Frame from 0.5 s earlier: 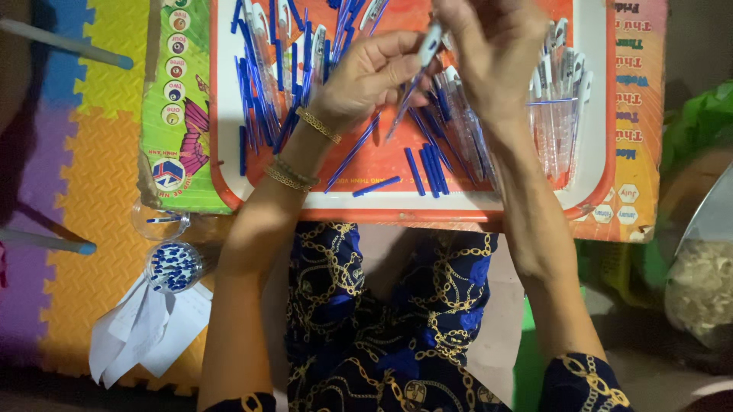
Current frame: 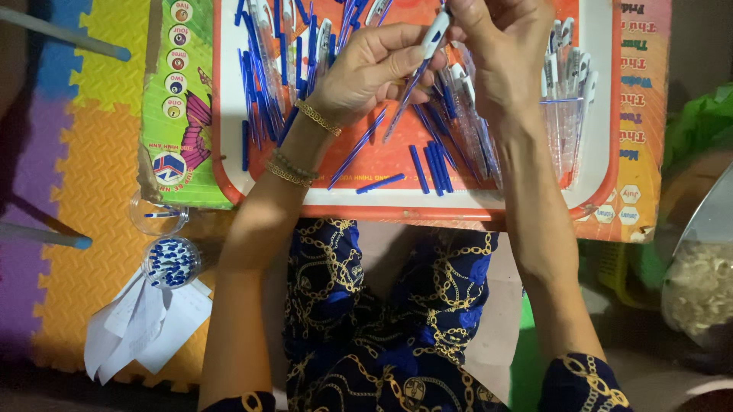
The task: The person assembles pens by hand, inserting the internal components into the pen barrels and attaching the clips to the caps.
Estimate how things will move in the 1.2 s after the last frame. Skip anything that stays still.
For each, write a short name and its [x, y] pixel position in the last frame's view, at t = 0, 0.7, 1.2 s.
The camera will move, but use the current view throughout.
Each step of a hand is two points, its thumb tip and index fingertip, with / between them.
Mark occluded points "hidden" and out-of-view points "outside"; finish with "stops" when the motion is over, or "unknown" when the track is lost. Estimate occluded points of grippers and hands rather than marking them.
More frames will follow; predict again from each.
right hand: outside/[456, 7] [449, 1]/[443, 34] outside/[452, 8]

